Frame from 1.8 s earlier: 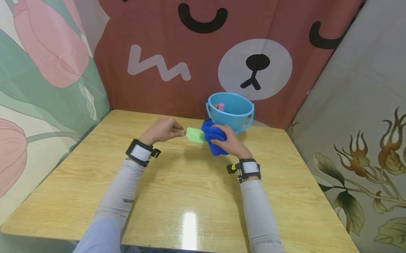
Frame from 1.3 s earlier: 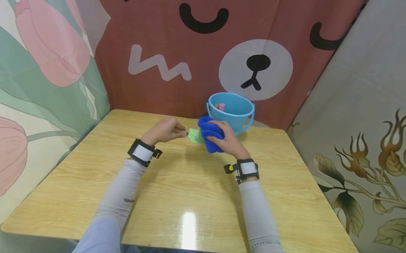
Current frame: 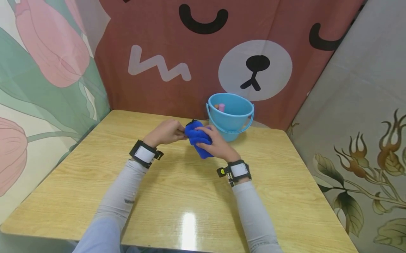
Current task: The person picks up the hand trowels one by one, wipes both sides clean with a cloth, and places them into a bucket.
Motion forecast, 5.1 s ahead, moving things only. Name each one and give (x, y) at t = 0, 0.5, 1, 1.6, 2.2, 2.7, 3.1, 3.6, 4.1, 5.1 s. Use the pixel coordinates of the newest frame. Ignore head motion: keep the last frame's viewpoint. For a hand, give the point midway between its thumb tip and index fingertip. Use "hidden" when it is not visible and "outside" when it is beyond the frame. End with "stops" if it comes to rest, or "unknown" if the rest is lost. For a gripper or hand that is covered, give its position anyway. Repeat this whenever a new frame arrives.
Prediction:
light green hand trowel: (188, 135) (188, 136) (188, 137) (189, 137) (185, 133) (186, 122) (201, 126) (206, 130) (204, 132) (198, 133)
blue cloth: (199, 138) (201, 141) (203, 142) (208, 143) (213, 144) (210, 140) (205, 144) (201, 146) (204, 146) (205, 147)
left hand: (189, 139) (189, 139) (187, 138) (184, 139) (180, 134) (182, 124) (195, 128) (201, 133) (199, 132) (192, 133)
right hand: (197, 136) (198, 139) (201, 140) (205, 140) (211, 139) (214, 131) (212, 133) (206, 132) (210, 131) (212, 138)

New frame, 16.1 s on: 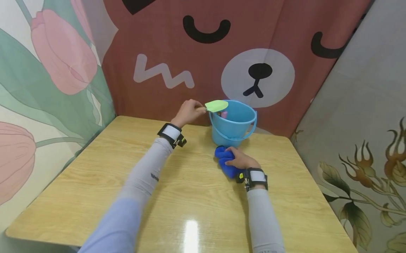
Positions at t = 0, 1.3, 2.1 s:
light green hand trowel: (210, 107) (220, 110) (218, 112)
left hand: (207, 110) (219, 105) (217, 110)

